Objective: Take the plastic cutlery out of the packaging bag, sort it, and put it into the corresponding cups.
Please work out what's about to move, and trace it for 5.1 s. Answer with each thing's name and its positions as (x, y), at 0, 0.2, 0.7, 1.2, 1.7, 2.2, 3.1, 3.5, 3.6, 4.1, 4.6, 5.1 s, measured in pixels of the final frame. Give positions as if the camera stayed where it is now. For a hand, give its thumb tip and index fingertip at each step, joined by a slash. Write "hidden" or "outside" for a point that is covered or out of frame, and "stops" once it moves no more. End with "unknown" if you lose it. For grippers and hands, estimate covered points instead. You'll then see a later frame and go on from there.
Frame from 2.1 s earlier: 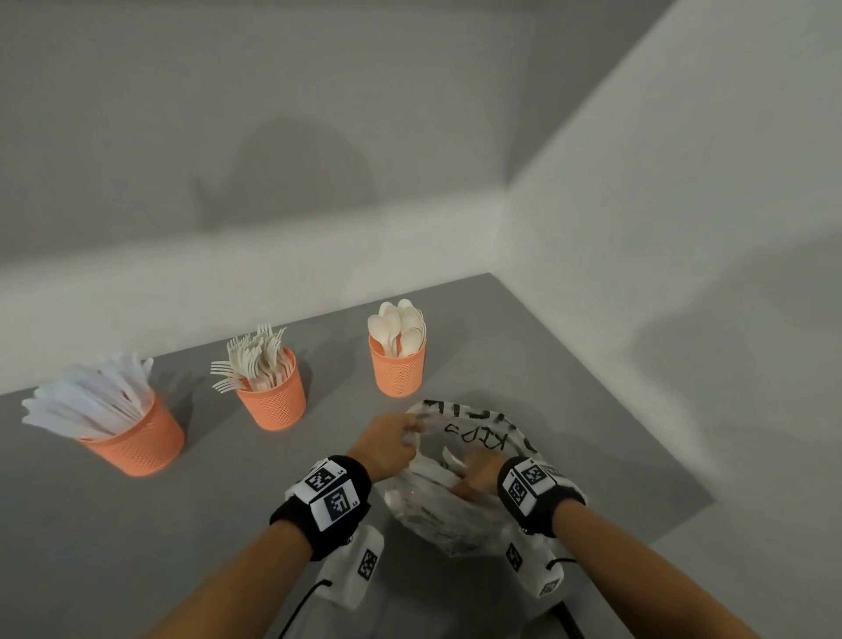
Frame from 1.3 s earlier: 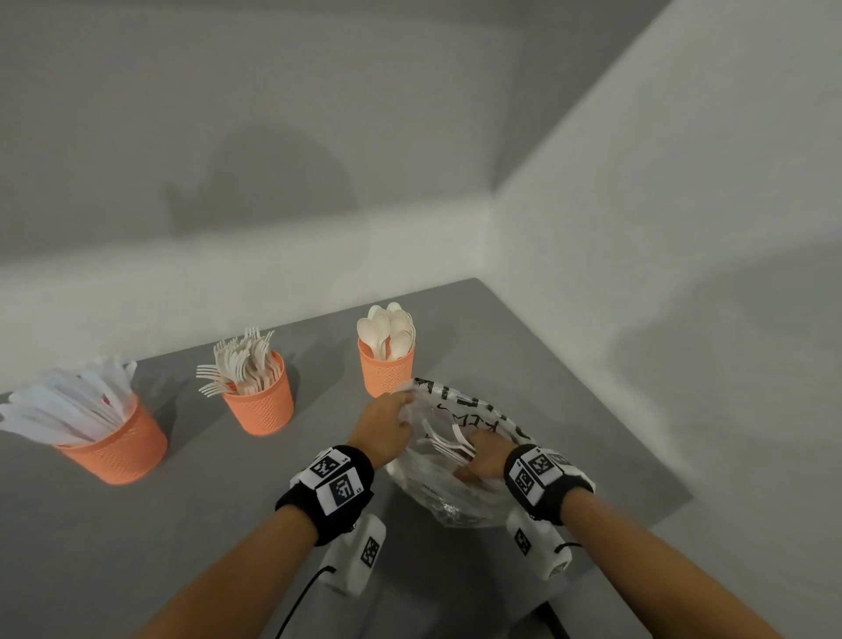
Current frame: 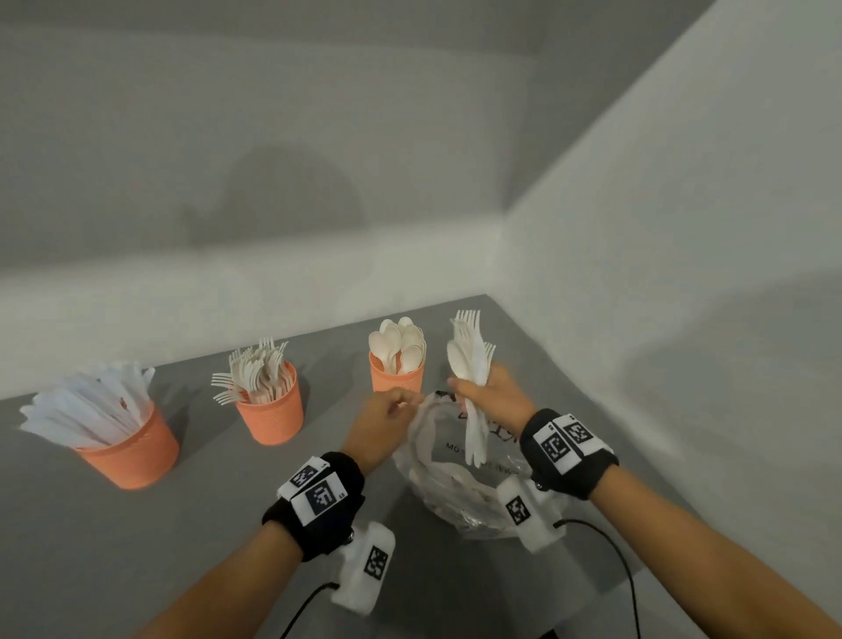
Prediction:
clear printed plastic bag: (463, 472) (460, 442) stops
bunch of white plastic cutlery: (471, 385) (414, 370) (271, 398) (217, 420) (239, 415) (257, 409) (257, 394) (241, 402) (242, 403) (238, 409) (286, 404) (346, 380)
white plastic knives: hidden hidden hidden hidden (211, 391) (212, 399) (35, 353) (112, 392) hidden hidden hidden hidden
left hand: (414, 401)/(424, 400) (347, 410)/(366, 418) (237, 414)/(293, 438) (233, 392)/(241, 402) (213, 368)/(224, 380) (196, 366)/(200, 373) (6, 318)/outside (101, 371)/(98, 346) (106, 380)/(115, 364) (186, 372)/(198, 371) (262, 390)/(252, 386) (350, 363)/(334, 377)
right hand: (451, 386)/(456, 392) (394, 356)/(395, 358) (243, 397)/(249, 384) (214, 459)/(210, 432) (210, 429)/(210, 424) (232, 403)/(227, 422) (236, 394)/(241, 376) (214, 405)/(210, 417) (216, 404)/(207, 419) (218, 400)/(194, 411) (273, 403)/(267, 422) (337, 399)/(343, 385)

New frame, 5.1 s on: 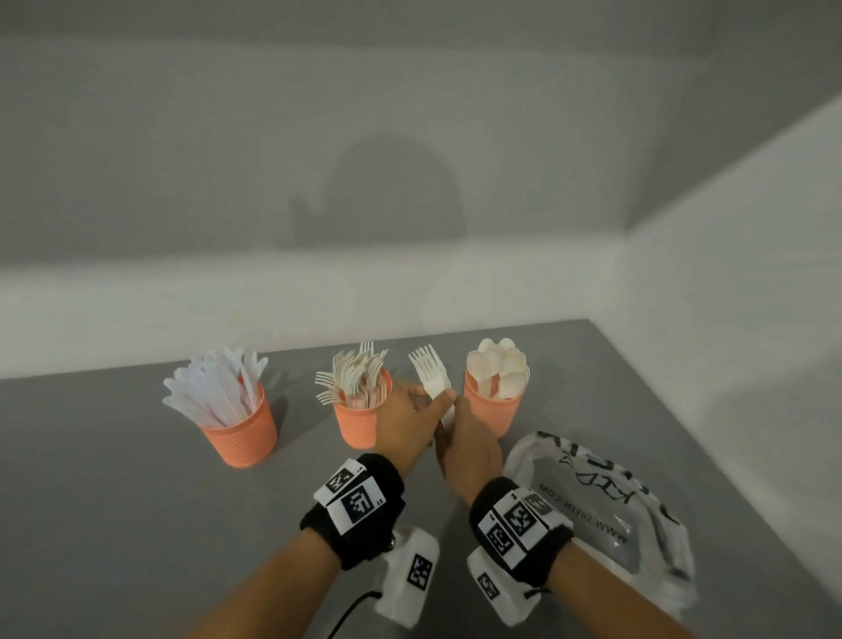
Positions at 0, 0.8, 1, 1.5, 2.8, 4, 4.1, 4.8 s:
bunch of white plastic cutlery: (445, 402) (494, 386) (488, 390) (481, 394) (517, 358) hidden hidden hidden
few white plastic forks: (433, 382) (441, 406) (447, 413) (442, 407) (391, 390) hidden hidden hidden
left hand: (452, 386)/(434, 398) (442, 379)/(457, 388) (453, 380)/(470, 388) (449, 368)/(461, 390) (399, 353)/(403, 364) (391, 361)/(396, 335) (393, 358)/(398, 342) (385, 370)/(360, 348)
right hand: (433, 420)/(439, 405) (503, 394)/(488, 397) (494, 394)/(480, 404) (477, 399)/(467, 402) (502, 362)/(500, 353) (483, 371)/(490, 342) (479, 372)/(489, 342) (467, 393)/(480, 346)

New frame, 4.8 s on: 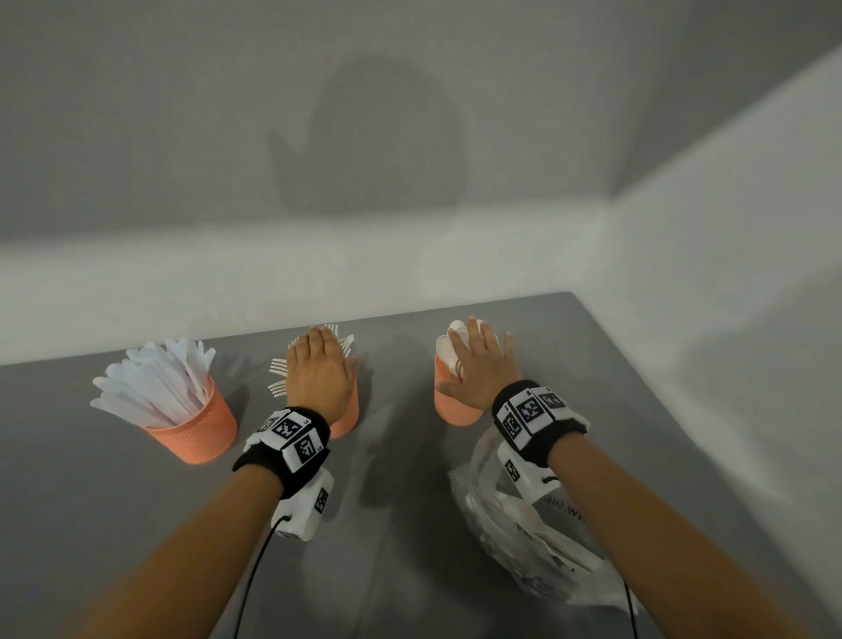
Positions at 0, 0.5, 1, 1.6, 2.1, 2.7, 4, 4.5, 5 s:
clear printed plastic bag: (537, 527) (537, 527) (544, 522) (537, 515) (539, 519) (546, 504) (570, 464) stops
bunch of white plastic spoons and mixed cutlery: (546, 538) (546, 538) (546, 538) (522, 528) (551, 513) (583, 486) (301, 446) (257, 484) (265, 478)
left hand: (348, 358)/(320, 334) (447, 374)/(437, 350) (490, 499)/(506, 463) (481, 489)/(502, 462) (483, 470)/(484, 442) (483, 441)/(495, 435) (326, 454)/(353, 461) (304, 410)/(300, 402) (239, 380)/(279, 391)
right hand: (436, 380)/(451, 329) (502, 401)/(508, 417) (541, 559)/(535, 523) (516, 519)/(522, 514) (530, 518)/(526, 479) (545, 483)/(548, 461) (299, 421)/(306, 405) (260, 479)/(255, 468) (269, 462)/(261, 473)

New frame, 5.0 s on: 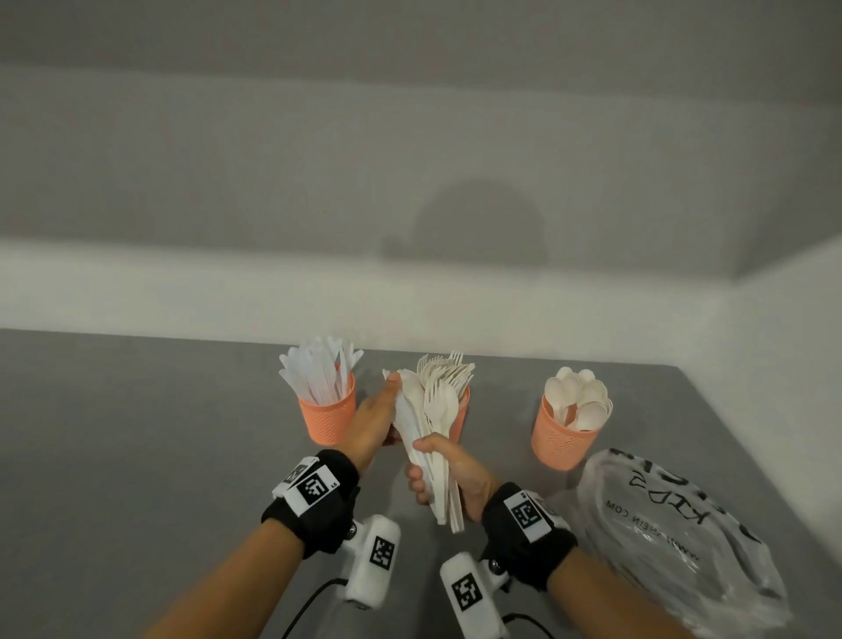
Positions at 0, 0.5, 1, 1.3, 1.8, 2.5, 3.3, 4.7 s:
bunch of white plastic spoons and mixed cutlery: (434, 441) (432, 429) (425, 422) (434, 414) (431, 414) (432, 419) (439, 422) (447, 416)
white plastic knife: hidden (401, 406) (388, 404) (326, 332) (332, 367) hidden hidden hidden
left hand: (398, 372)/(420, 390) (391, 373)/(385, 378) (377, 372)/(368, 362) (303, 295)/(294, 268) (327, 367)/(333, 351) (405, 368)/(408, 379) (404, 363)/(402, 360) (325, 367)/(317, 353)
right hand: (409, 444)/(400, 452) (406, 427)/(400, 434) (407, 419)/(399, 417) (417, 410)/(408, 412) (405, 417)/(393, 404) (419, 416)/(400, 420) (420, 410)/(404, 415) (427, 401)/(421, 409)

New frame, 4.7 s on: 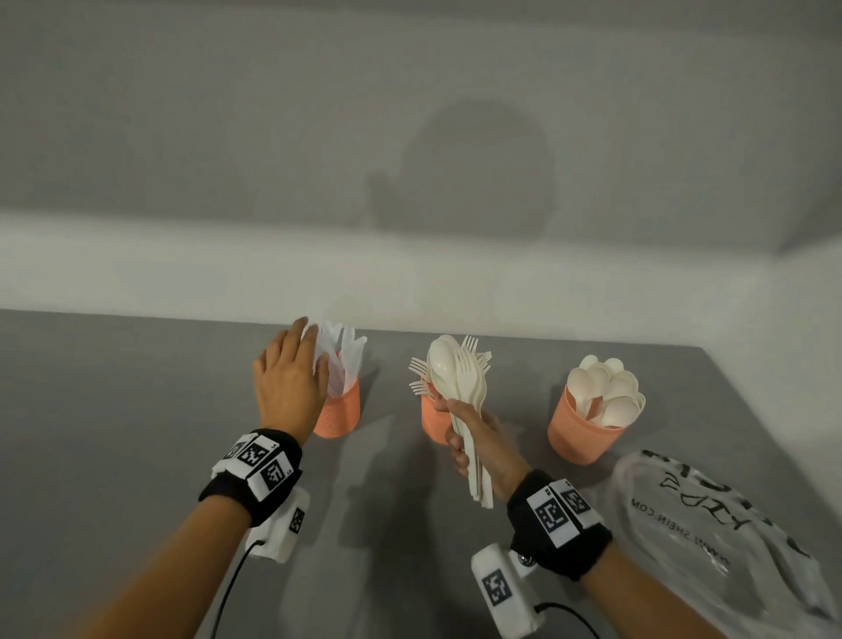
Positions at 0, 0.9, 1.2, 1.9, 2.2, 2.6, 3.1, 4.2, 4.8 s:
bunch of white plastic spoons and mixed cutlery: (464, 416) (478, 439) (514, 433) (597, 443) (598, 443) (589, 441) (595, 455) (671, 479) (702, 523)
white plastic fork: hidden (471, 407) (476, 417) (448, 358) (457, 374) hidden hidden hidden hidden
few white plastic spoons: hidden hidden hidden hidden hidden hidden hidden (576, 461) (619, 481)
left hand: (326, 360)/(317, 342) (462, 379)/(458, 361) (449, 355)/(444, 356) (445, 327)/(456, 310) (445, 373)/(445, 369) (458, 388)/(441, 369) (570, 395)/(587, 410) (606, 391)/(606, 413) (681, 456)/(666, 474)
right hand: (442, 400)/(435, 407) (446, 405)/(450, 430) (496, 408)/(476, 423) (574, 414)/(561, 426) (577, 423)/(547, 412) (577, 425)/(535, 403) (586, 437)/(560, 448) (647, 475)/(642, 490) (670, 474)/(636, 479)

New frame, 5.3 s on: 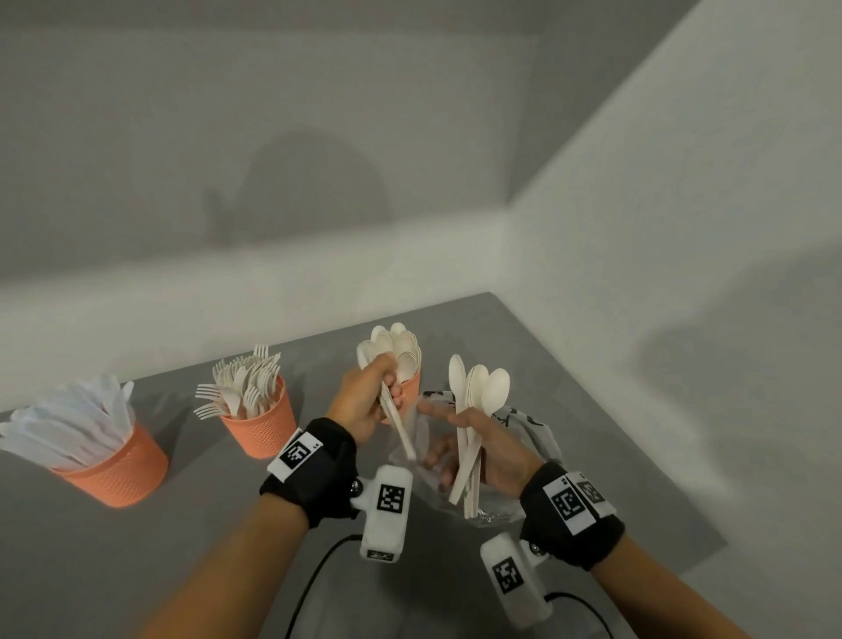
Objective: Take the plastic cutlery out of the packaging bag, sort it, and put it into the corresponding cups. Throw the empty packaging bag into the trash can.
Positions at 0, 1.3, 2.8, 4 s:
clear printed plastic bag: (487, 457) (487, 457) (467, 455) hidden
bunch of white plastic spoons and mixed cutlery: (472, 432) (495, 396) (382, 342) hidden
few white plastic spoons: (391, 402) (406, 353) hidden hidden
left hand: (394, 359)/(393, 372) (401, 338)/(405, 338) (375, 296)/(373, 294) unknown
right hand: (444, 415)/(413, 409) (471, 378)/(463, 396) (464, 477)/(491, 381) unknown

